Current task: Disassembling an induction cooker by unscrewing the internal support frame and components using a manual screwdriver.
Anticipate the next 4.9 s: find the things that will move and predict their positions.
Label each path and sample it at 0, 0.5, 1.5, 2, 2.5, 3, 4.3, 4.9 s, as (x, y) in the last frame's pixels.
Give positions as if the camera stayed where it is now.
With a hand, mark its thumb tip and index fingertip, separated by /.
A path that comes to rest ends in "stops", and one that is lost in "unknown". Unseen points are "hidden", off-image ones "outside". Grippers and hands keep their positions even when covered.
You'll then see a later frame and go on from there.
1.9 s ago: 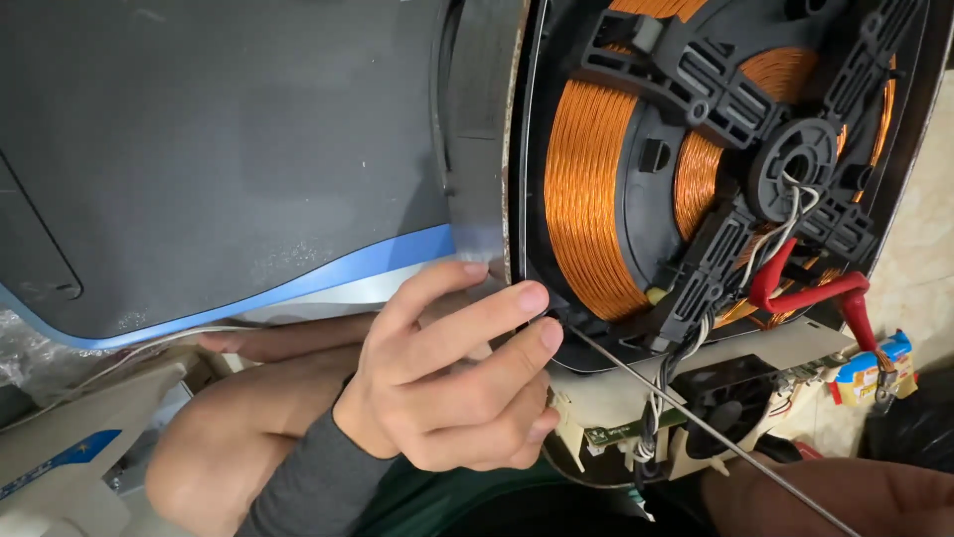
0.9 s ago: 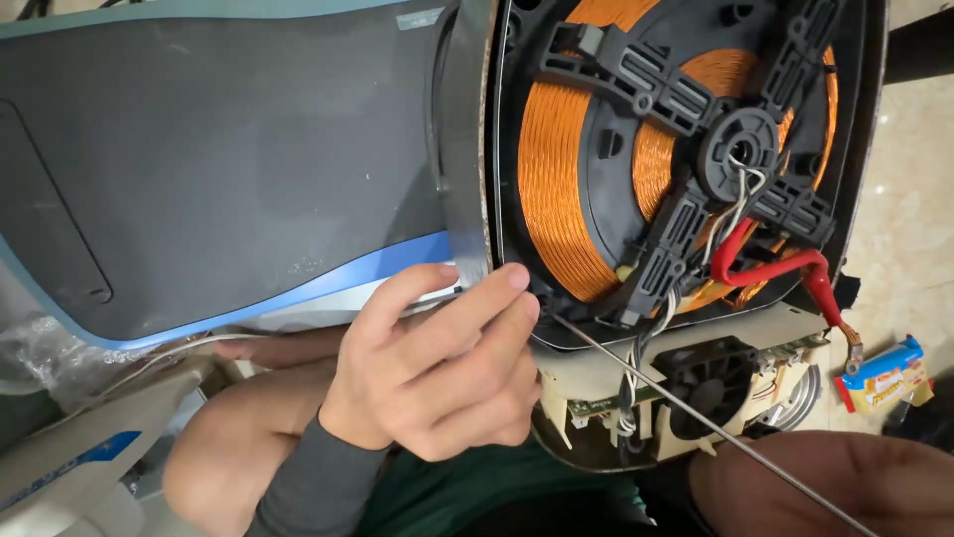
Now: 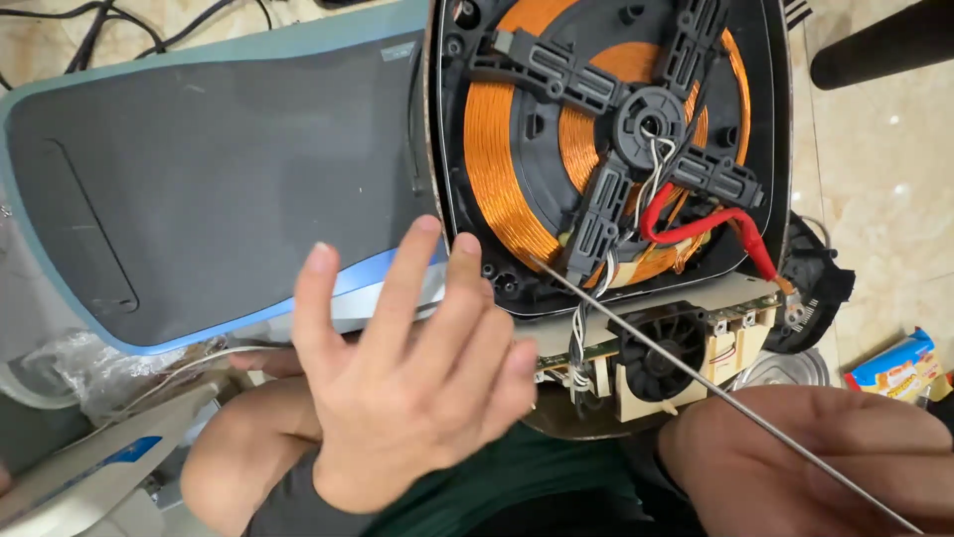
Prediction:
opened induction cooker with copper coil: (619, 172) (619, 172) (619, 172) (595, 171) (594, 157) (582, 166) (563, 177) (512, 217)
long screwdriver with yellow and red handle: (842, 480) (843, 459) (826, 458) (801, 452) (835, 450) (877, 451) (741, 265) (743, 267)
left hand: (523, 329)/(495, 302) (520, 336)/(483, 311) (440, 178)/(407, 33) (435, 142)/(434, 91) (433, 93)/(422, 67) (415, 158)/(424, 13) (572, 395)/(565, 395) (376, 351)/(357, 342)
right hand: outside/(844, 509) outside/(852, 500) outside/(875, 505) outside outside outside (730, 310)/(729, 301) (748, 305)/(753, 299)

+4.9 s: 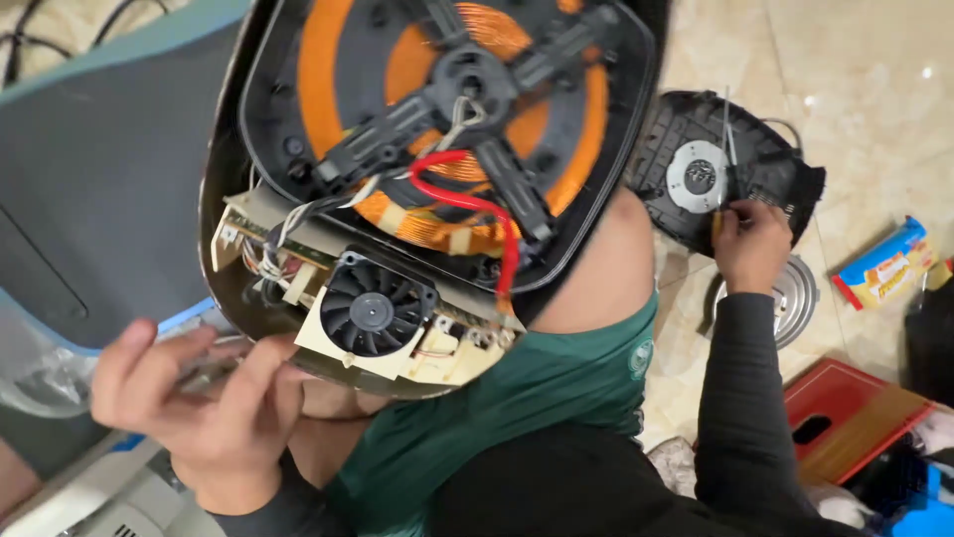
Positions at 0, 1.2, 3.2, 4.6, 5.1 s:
opened induction cooker with copper coil: (425, 172) (426, 179) (459, 165) stops
long screwdriver with yellow and red handle: (723, 176) (724, 184) (811, 404) (584, 392) (583, 393)
left hand: (306, 343)/(282, 337) (395, 445)/(310, 378) (471, 369)/(457, 308) (468, 379)/(455, 318) (468, 380)/(455, 318)
right hand: (729, 217)/(734, 209) (761, 211)/(778, 210) (902, 343)/(924, 370) (607, 486)/(621, 484) (614, 485)/(621, 486)

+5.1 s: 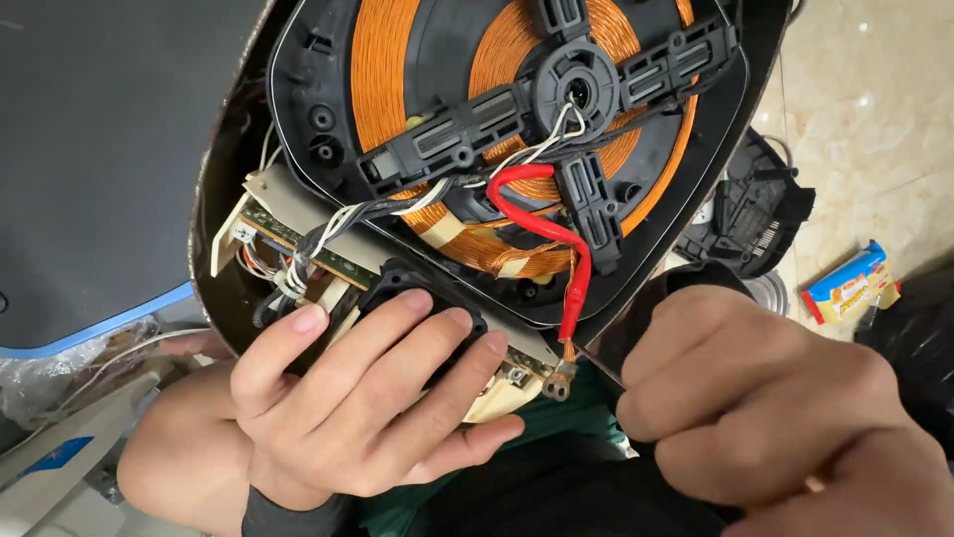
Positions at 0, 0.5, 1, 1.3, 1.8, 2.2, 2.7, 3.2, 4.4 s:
opened induction cooker with copper coil: (484, 157) (488, 156) (490, 159) (487, 158) (494, 163) (490, 176) (488, 190) (485, 181) (482, 163)
long screwdriver with yellow and red handle: (715, 440) (725, 469) (699, 477) (709, 484) (728, 525) outside outside outside (721, 534)
left hand: (516, 402)/(498, 333) (517, 399)/(500, 334) (520, 406)/(499, 337) (516, 408)/(499, 338) (528, 429)/(505, 350) (528, 441)/(488, 359) (509, 430)/(464, 369) (520, 444)/(476, 368) (519, 421)/(486, 346)
right hand: (729, 534)/outside outside/(731, 532) outside (703, 523)/(699, 512) outside outside outside outside outside

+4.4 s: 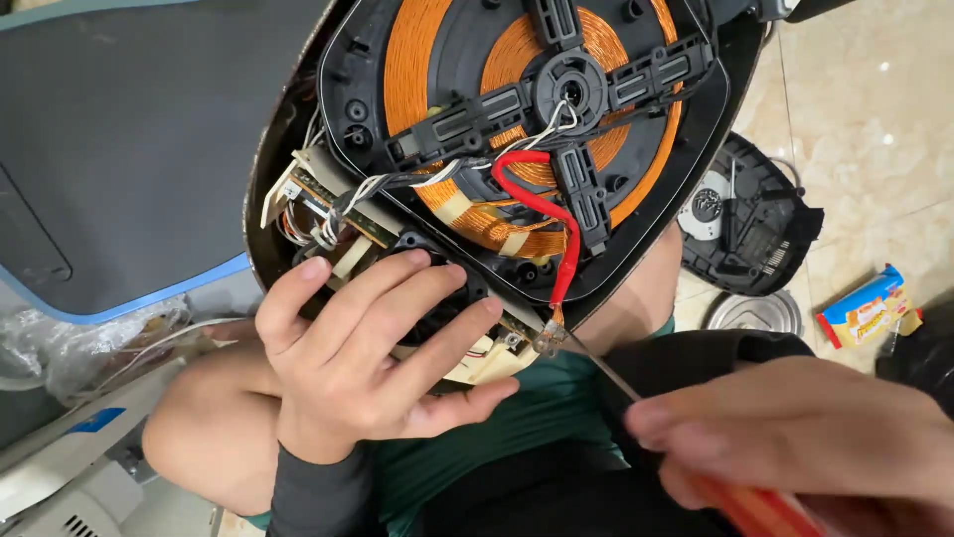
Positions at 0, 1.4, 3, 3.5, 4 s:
opened induction cooker with copper coil: (499, 146) (499, 143) (515, 152) (519, 148) (503, 149)
long screwdriver with yellow and red handle: (671, 433) (670, 414) hidden outside (596, 50)
left hand: (517, 361)/(494, 296) (517, 362)/(493, 296) (523, 376)/(504, 308) (531, 378)/(514, 310) (534, 374)/(512, 307)
right hand: (736, 526)/(673, 474) (704, 340)/(662, 301) unknown

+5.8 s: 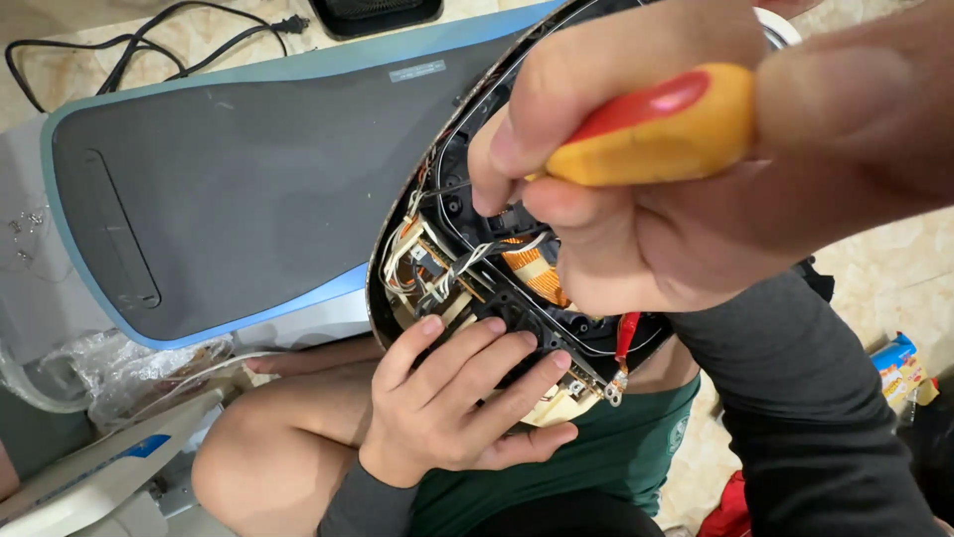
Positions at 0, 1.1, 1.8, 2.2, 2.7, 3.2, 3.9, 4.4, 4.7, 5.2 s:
opened induction cooker with copper coil: (552, 239) (562, 218) (561, 213) stops
long screwdriver with yellow and red handle: (581, 157) (652, 150) (490, 166) (504, 178) (545, 214) (532, 229) (537, 245) (548, 212) (530, 227) (520, 183)
right hand: (583, 201)/(562, 171) (616, 137)/(535, 198) (534, 165)/(489, 210) (602, 155)/(490, 198) (539, 264)/(490, 210) (556, 239)/(489, 230) (618, 243)/(496, 237) (556, 249)/(491, 215) (611, 228)/(484, 236) (578, 197)/(498, 207)

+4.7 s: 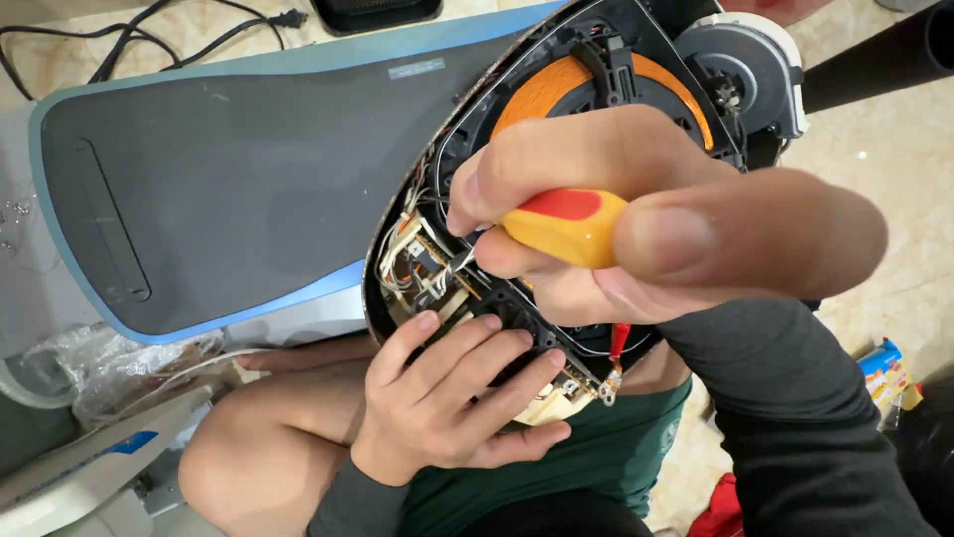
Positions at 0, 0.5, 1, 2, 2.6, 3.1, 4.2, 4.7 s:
opened induction cooker with copper coil: (569, 212) (567, 215) (563, 213) (568, 213) (568, 214) (569, 217) (566, 258) (566, 258)
long screwdriver with yellow and red handle: (534, 224) (524, 183) (568, 210) (536, 225) (548, 213) (523, 195) (444, 50) (455, 57)
left hand: (568, 412)/(557, 350) (568, 412)/(557, 350) (565, 409)/(553, 348) (569, 413)/(557, 349) (567, 414)/(556, 350) (567, 415)/(556, 351) (507, 407)/(403, 266) (410, 244)/(408, 186)
right hand: (611, 222)/(488, 233) (579, 196)/(503, 205) (514, 189)/(513, 218) (606, 217)/(515, 216) (554, 242)/(509, 212) (613, 190)/(501, 211) (444, 15)/outside (447, 53)/outside

